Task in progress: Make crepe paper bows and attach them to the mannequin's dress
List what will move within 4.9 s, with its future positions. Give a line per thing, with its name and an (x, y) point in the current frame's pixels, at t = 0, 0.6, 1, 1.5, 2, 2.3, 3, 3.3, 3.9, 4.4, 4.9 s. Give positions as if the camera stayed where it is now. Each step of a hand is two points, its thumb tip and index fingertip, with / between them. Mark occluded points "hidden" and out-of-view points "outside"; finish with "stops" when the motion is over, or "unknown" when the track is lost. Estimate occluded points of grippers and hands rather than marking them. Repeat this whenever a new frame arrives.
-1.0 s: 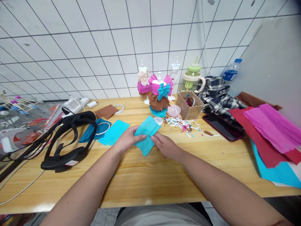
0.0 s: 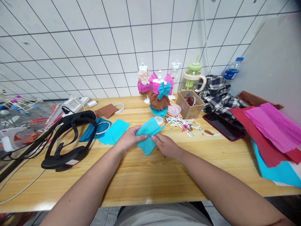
left hand: (150, 137)/(150, 132) (151, 138)/(151, 132) (151, 137)/(151, 133) (150, 136)/(148, 132) (150, 136)/(149, 130) (151, 138)/(151, 130) (152, 141)/(153, 133) (153, 142)/(154, 134) (153, 143)/(154, 136) stops
right hand: (151, 137)/(150, 141) (151, 137)/(151, 143) (151, 136)/(150, 141) (151, 136)/(154, 143) (151, 136)/(153, 143) (151, 136)/(153, 143) (151, 137)/(153, 144) stops

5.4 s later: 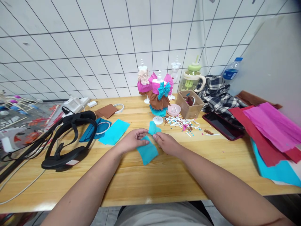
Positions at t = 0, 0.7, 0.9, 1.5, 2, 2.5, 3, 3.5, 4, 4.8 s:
small turquoise crepe paper piece: (154, 129) (148, 140) (146, 142) (151, 142) stops
turquoise crepe paper offcut: (147, 151) (131, 130) (131, 130) (131, 130) (131, 130) (131, 130) (131, 130) (131, 130) (131, 130) (134, 131)
small black thread snips: (155, 137) (158, 141) (158, 140) (156, 145) (156, 146) (156, 146) (156, 146) (156, 142) (157, 144) (156, 140)
thin white tape roll: (103, 127) (103, 126) (103, 126) (105, 126) (102, 123) (102, 123) (102, 122) (103, 119) (88, 128) (125, 124)
dark teal crepe paper: (93, 130) (93, 130) (93, 130) (102, 127) (86, 135) (98, 132) (111, 128) (122, 130) (108, 131) (99, 132)
turquoise crepe paper sheet: (114, 132) (114, 132) (114, 132) (114, 132) (114, 132) (114, 132) (114, 132) (114, 132) (106, 142) (98, 144)
left hand: (151, 143)/(152, 134) (116, 123)/(117, 119) (101, 130)/(103, 125) (104, 129)/(105, 126) (104, 124)/(103, 118) unknown
right hand: (153, 136)/(155, 143) (158, 142)/(154, 142) (155, 143)/(152, 143) (154, 149)/(154, 145) (154, 149)/(154, 145) (155, 149)/(154, 145) (154, 150)/(154, 145) (155, 145)/(155, 141) (156, 148)/(155, 141) (155, 143)/(154, 135)

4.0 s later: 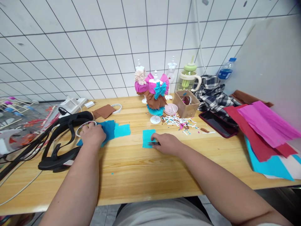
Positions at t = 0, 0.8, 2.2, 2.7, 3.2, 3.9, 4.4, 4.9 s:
turquoise crepe paper offcut: (123, 131) (131, 131) (127, 128) stops
small black thread snips: (155, 143) (154, 139) (151, 136) stops
thin white tape roll: (86, 129) (122, 124) (144, 129) (143, 129) (144, 130) (130, 119) (125, 127) (123, 128)
dark teal crepe paper: (105, 131) (98, 131) stops
turquoise crepe paper sheet: (103, 142) (96, 144) stops
left hand: (102, 129)/(101, 127) (127, 125)/(129, 118) (149, 139)/(151, 139) (149, 139)/(151, 139) (148, 138)/(148, 141) (126, 121)/(129, 127) (133, 128)/(133, 127) (148, 137)/(148, 139)
right hand: (154, 146)/(153, 140) (153, 142)/(152, 135) (151, 132)/(152, 125) (150, 134)/(151, 132) (153, 132)/(151, 132) (155, 130)/(153, 134) stops

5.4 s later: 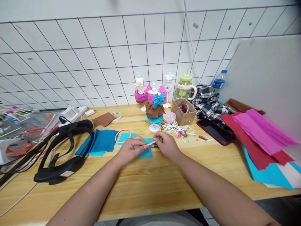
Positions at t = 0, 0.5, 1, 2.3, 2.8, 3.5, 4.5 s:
left hand: (149, 146)/(150, 148) (145, 140)/(152, 141) (150, 143)/(153, 145) (147, 141)/(149, 143) (147, 142)/(149, 145) (147, 145)/(150, 149) (145, 143)/(148, 146)
right hand: (155, 139)/(154, 140) (152, 141)/(150, 141) (152, 142)/(150, 142) (151, 143)/(146, 140) (151, 143)/(146, 142) (150, 145)/(149, 145) (157, 141)/(157, 141)

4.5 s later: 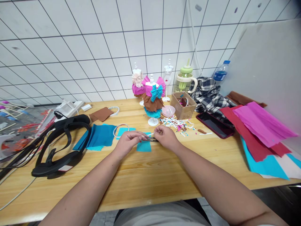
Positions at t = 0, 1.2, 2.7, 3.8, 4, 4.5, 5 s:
small turquoise crepe paper piece: (144, 145) (144, 145) (142, 136) (147, 139) (147, 140) (146, 137) (148, 137)
small black thread snips: (152, 140) (152, 140) (152, 140) (170, 128) (167, 127) (173, 129) (173, 129)
left hand: (143, 138)/(146, 140) (144, 141)/(146, 144) (162, 152)/(160, 143) (146, 146)/(146, 138) (146, 146)/(145, 144) (145, 149)/(147, 150) (146, 146)/(147, 147)
right hand: (155, 135)/(155, 135) (148, 139)/(146, 139) (166, 131)/(164, 132) (175, 129)/(175, 129) (165, 130)/(165, 130) (151, 147)/(150, 147) (151, 145)/(153, 146)

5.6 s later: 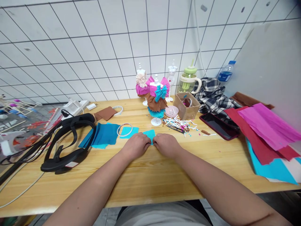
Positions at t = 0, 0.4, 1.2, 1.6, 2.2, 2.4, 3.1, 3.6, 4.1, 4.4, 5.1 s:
small turquoise crepe paper piece: (150, 136) (150, 136) (151, 138) (151, 139) (151, 140) (151, 140) (151, 142) (151, 143) (154, 142) (151, 142) (151, 142)

